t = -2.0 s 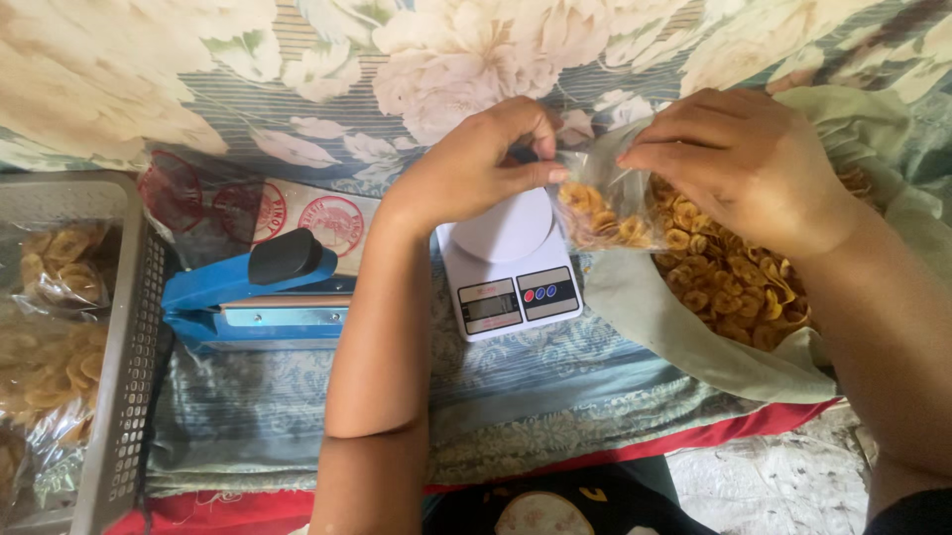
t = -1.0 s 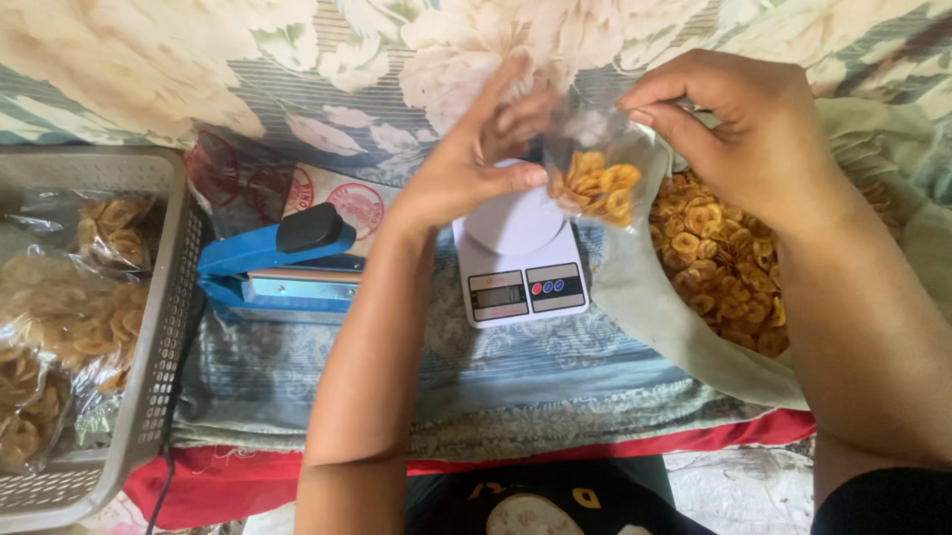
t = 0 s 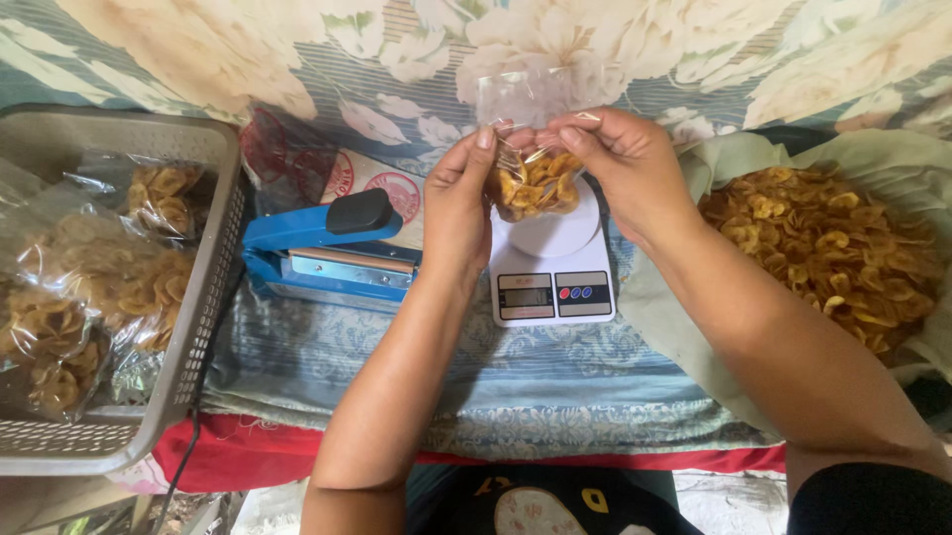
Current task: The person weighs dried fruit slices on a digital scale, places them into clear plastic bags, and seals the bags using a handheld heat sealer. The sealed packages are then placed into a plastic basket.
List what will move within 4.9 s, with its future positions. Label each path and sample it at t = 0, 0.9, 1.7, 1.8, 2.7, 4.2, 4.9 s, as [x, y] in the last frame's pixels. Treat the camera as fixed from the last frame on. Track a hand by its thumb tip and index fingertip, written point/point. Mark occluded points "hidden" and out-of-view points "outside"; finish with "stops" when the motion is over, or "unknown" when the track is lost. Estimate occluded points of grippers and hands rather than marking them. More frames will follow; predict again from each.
clear bag filled with banana chips: [534, 171] [404, 230] hidden hidden hidden [321, 245] [327, 243]
blue heat sealer: [333, 256] [333, 256] [333, 256] [333, 256] [333, 256] [324, 285] [328, 285]
left hand: [485, 138]/[508, 131] [387, 283]/[383, 249] [314, 312]/[311, 284] [318, 313]/[315, 282] [341, 322]/[304, 300] [320, 327]/[268, 320] [290, 331]/[275, 315]
right hand: [567, 135]/[553, 126] [411, 159]/[392, 142] [351, 292]/[320, 276] [356, 292]/[325, 282] [321, 304]/[258, 275] [358, 289]/[329, 263] [366, 288]/[334, 265]

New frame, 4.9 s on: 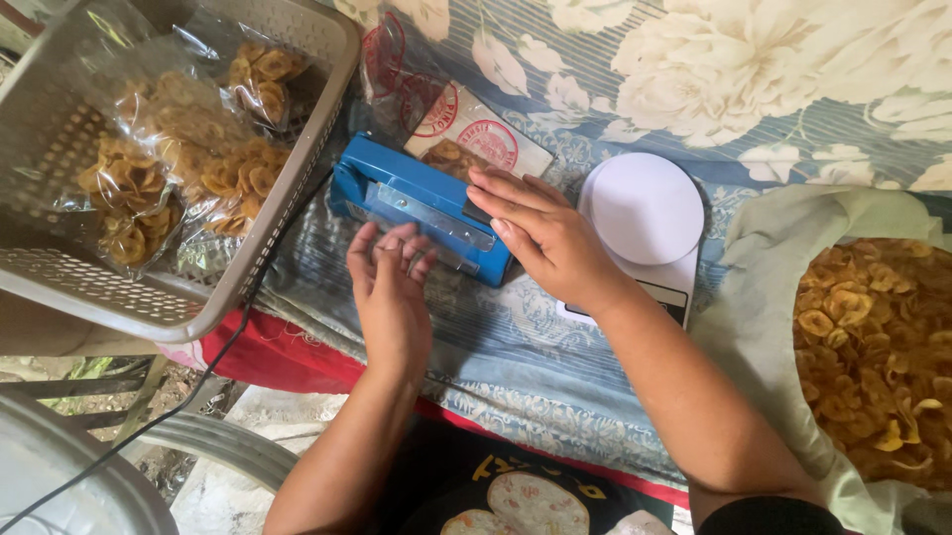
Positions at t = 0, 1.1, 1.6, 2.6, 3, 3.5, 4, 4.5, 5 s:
clear bag filled with banana chips: [449, 166] [439, 162] [438, 166] [436, 174] [443, 172] [447, 169] [448, 170] [450, 170] [456, 211]
left hand: [389, 245]/[374, 224] [419, 233]/[429, 238] [416, 232]/[431, 239] [422, 231]/[438, 236] [409, 222]/[430, 236] [412, 226]/[436, 242] [421, 228]/[439, 244] [429, 229]/[442, 248] [432, 223]/[447, 239]
right hand: [495, 227]/[470, 193] [479, 217]/[456, 176] [442, 182]/[426, 153] [468, 231]/[455, 199] [470, 227]/[458, 199] [473, 226]/[462, 197] [475, 229]/[462, 199] [476, 227]/[463, 197] [478, 199]/[467, 152]

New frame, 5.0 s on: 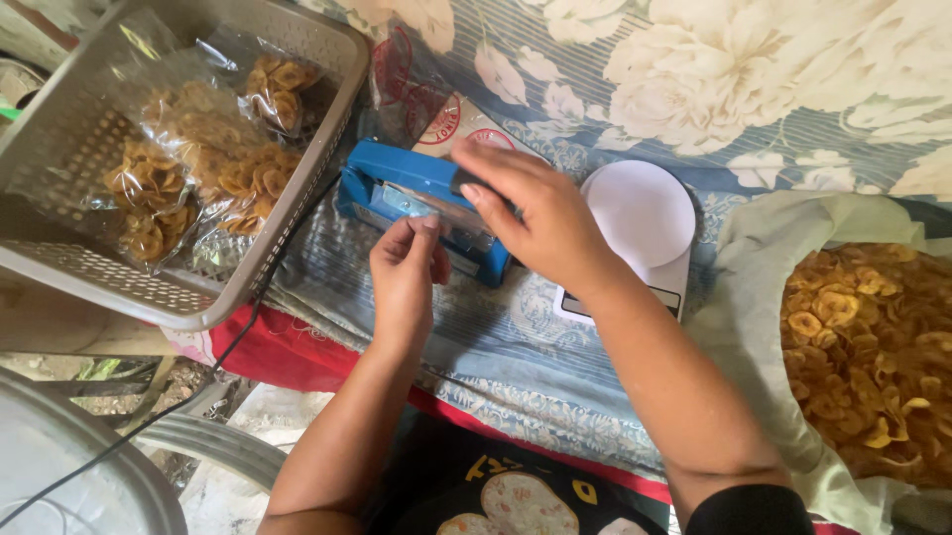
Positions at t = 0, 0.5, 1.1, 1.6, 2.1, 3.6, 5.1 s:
clear bag filled with banana chips: [449, 201] [659, 222] [677, 212] [677, 213] [658, 212] [275, 107] [275, 107]
blue heat sealer: [425, 205] [453, 181] stops
clear plastic bag: hidden hidden hidden hidden hidden [596, 209] [843, 181]
left hand: [430, 217]/[445, 233] [684, 192]/[682, 212] [689, 187]/[701, 167] [687, 186]/[699, 168] [680, 163]/[693, 166] [630, 211]/[659, 183] [878, 149]/[818, 158]
right hand: [473, 192]/[462, 147] [632, 215]/[623, 186] [705, 198]/[693, 181] [704, 197]/[694, 183] [693, 204]/[671, 194] [566, 227]/[564, 214] [835, 198]/[886, 177]

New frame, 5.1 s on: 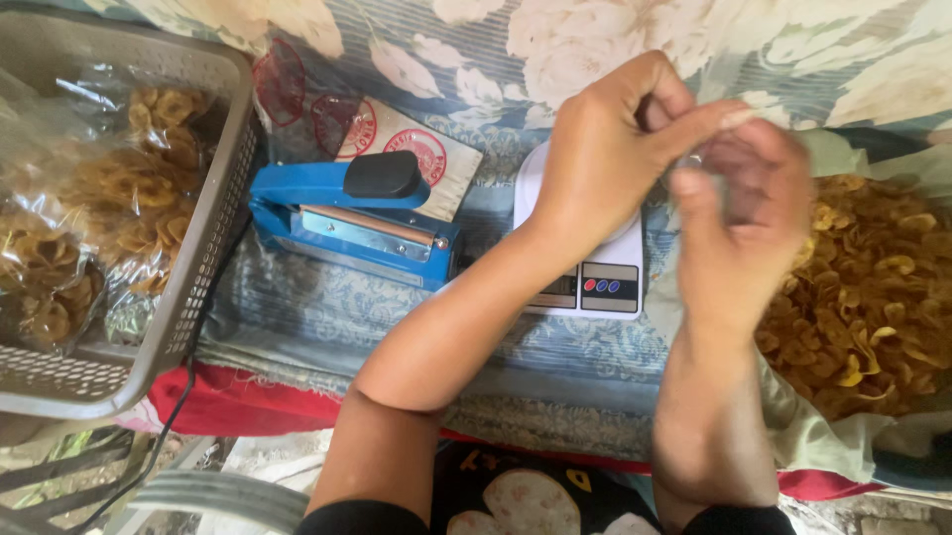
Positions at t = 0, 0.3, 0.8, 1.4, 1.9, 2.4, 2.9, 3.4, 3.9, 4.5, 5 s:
clear plastic bag: [707, 149] [693, 143] [670, 150] [814, 165] [764, 160] [750, 150] [729, 156] [714, 154] [702, 145] [746, 71] [783, 77]
yellow banana chip: hidden hidden hidden hidden hidden hidden [808, 179] hidden hidden [796, 87] [791, 95]
left hand: [727, 112]/[676, 130] [718, 107]/[694, 140] [703, 120]/[661, 139] [775, 190]/[818, 178] [732, 174]/[797, 122] [724, 159]/[756, 149] [689, 167]/[734, 134] [689, 160]/[730, 106] [686, 142]/[732, 82] [700, 54]/[660, 15] [721, 106]/[725, 57]
right hand: [705, 167]/[749, 135] [672, 159]/[722, 112] [675, 157]/[711, 101] [864, 156]/[841, 147] [815, 249]/[815, 219] [810, 284]/[809, 255] [826, 189]/[830, 159] [723, 140]/[733, 115] [709, 152]/[707, 131] [859, 71]/[848, 56] [932, 47]/[931, 34]

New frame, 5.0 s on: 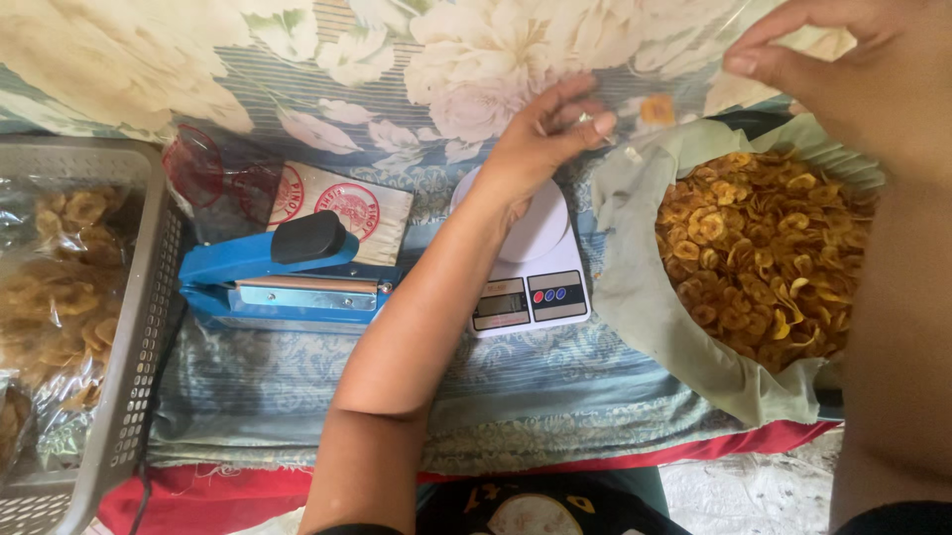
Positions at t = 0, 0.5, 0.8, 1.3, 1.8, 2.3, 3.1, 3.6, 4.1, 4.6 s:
clear plastic bag: [647, 97] [629, 184] [607, 166] [615, 168] [606, 168] [592, 154] [592, 151] [584, 162] [591, 149] [600, 154]
yellow banana chip: [657, 110] [646, 223] [632, 215] [611, 201] [591, 188] [574, 184] [575, 187] [572, 185] [569, 183] [584, 185]
left hand: [606, 127]/[601, 86] [615, 118]/[607, 133] [582, 143]/[593, 135] [577, 173]/[609, 144] [575, 178]/[590, 150] [553, 162]/[576, 127] [556, 163]/[580, 135] [554, 170]/[569, 140] [549, 154]/[565, 133] [573, 174]/[593, 149]
right hand: [745, 60]/[743, 50] [680, 165]/[666, 147] [710, 204]/[711, 180] [741, 221]/[746, 215] [619, 161]/[622, 128] [710, 249]/[703, 235] [719, 233]/[714, 228] [594, 155]/[590, 128] [727, 245]/[737, 221] [725, 189]/[733, 179]

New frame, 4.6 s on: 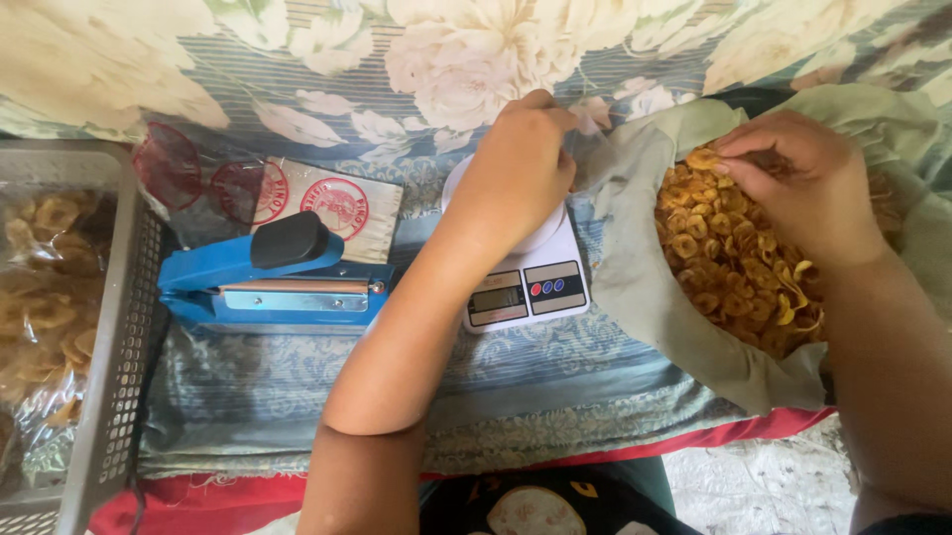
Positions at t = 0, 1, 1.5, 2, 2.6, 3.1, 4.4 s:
clear plastic bag: [589, 134] [603, 159] [614, 151] [631, 149] [631, 139] [630, 143] [613, 141]
yellow banana chip: [573, 168] [607, 172] hidden hidden [622, 139] [623, 161] [613, 175]
yellow banana chip: [704, 158] [614, 98] [622, 94] [632, 93] [639, 88] [625, 86] [651, 106]
left hand: [561, 156]/[582, 129] [593, 125]/[607, 100] [606, 137]/[618, 106] [615, 149]/[625, 95] [609, 128]/[622, 94] [603, 119]/[616, 97] [569, 146]/[590, 112]
right hand: [722, 166]/[730, 156] [625, 129]/[626, 116] [625, 124]/[630, 65] [644, 110]/[641, 68] [666, 89]/[666, 51] [667, 128]/[672, 87] [676, 106]/[676, 77]

